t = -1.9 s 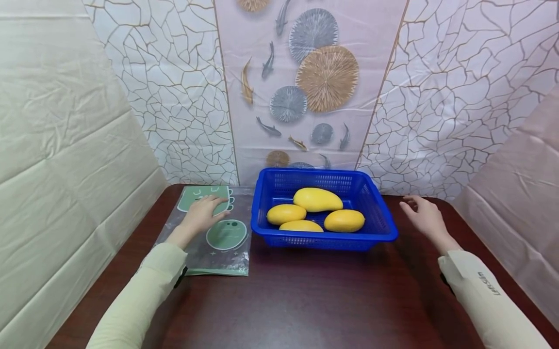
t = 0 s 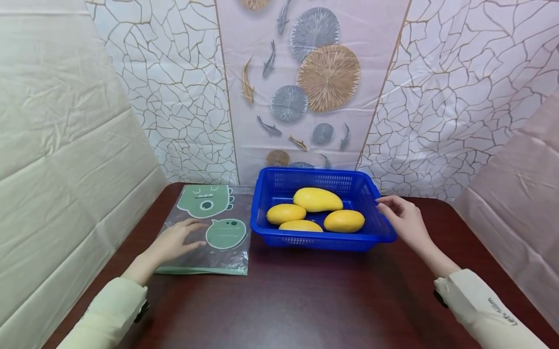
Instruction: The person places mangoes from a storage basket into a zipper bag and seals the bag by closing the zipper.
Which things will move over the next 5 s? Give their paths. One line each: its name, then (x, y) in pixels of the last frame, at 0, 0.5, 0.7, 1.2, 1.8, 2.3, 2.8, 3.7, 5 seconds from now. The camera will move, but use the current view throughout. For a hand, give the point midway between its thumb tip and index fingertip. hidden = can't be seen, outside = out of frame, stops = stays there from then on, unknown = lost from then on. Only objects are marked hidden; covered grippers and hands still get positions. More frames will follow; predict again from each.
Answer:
left hand: (213, 234) (207, 254) (206, 257) (206, 259) (206, 259) (205, 246) (209, 244) (207, 242) (213, 235)
right hand: (381, 204) (369, 207) (362, 209) (348, 214) (322, 228) (298, 242) (274, 247) (238, 244) (235, 243)

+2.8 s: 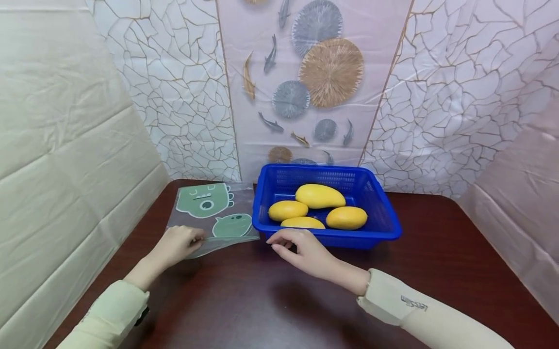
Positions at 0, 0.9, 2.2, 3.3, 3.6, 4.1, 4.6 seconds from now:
right hand: (275, 245) (239, 242) (236, 240) (237, 237) (236, 237) (239, 239) (243, 250)

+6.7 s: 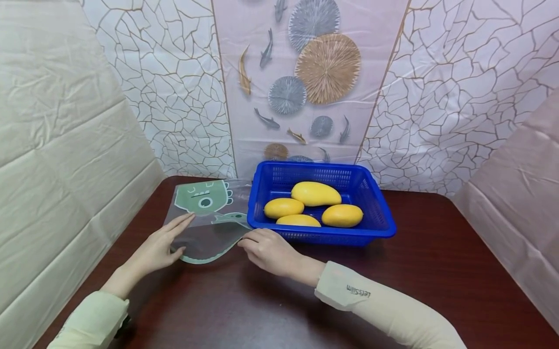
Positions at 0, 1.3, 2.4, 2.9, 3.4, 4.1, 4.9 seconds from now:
right hand: (247, 246) (289, 225) (311, 211) (326, 208) (340, 208) (348, 214) (348, 214)

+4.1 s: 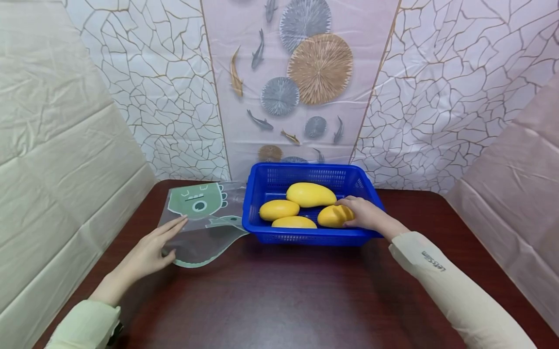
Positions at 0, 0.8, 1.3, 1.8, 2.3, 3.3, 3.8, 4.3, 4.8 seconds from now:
yellow mango: (336, 216) (336, 217) (336, 217) (335, 217) (335, 214) (333, 201) (334, 195) (327, 195) (318, 196)
right hand: (343, 214) (344, 214) (343, 214) (344, 215) (344, 213) (341, 201) (343, 195) (336, 195) (327, 195)

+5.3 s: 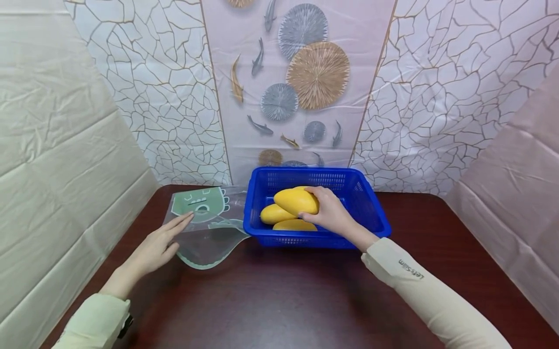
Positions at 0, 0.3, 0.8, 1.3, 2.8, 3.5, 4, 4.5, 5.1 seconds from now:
yellow mango: (296, 202) (284, 206) (268, 217) (241, 240) (226, 263) (221, 245) (228, 227) stops
right hand: (306, 201) (294, 205) (279, 215) (253, 237) (233, 265) (223, 251) (226, 240) (224, 238) (221, 242)

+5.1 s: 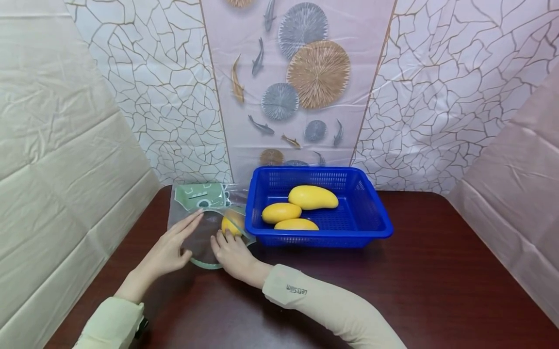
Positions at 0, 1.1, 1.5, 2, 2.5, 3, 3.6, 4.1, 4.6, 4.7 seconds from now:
right hand: (223, 242) (231, 257) (243, 258) (259, 256) (280, 243) (294, 234) (313, 217) (314, 217) (308, 221) (307, 221)

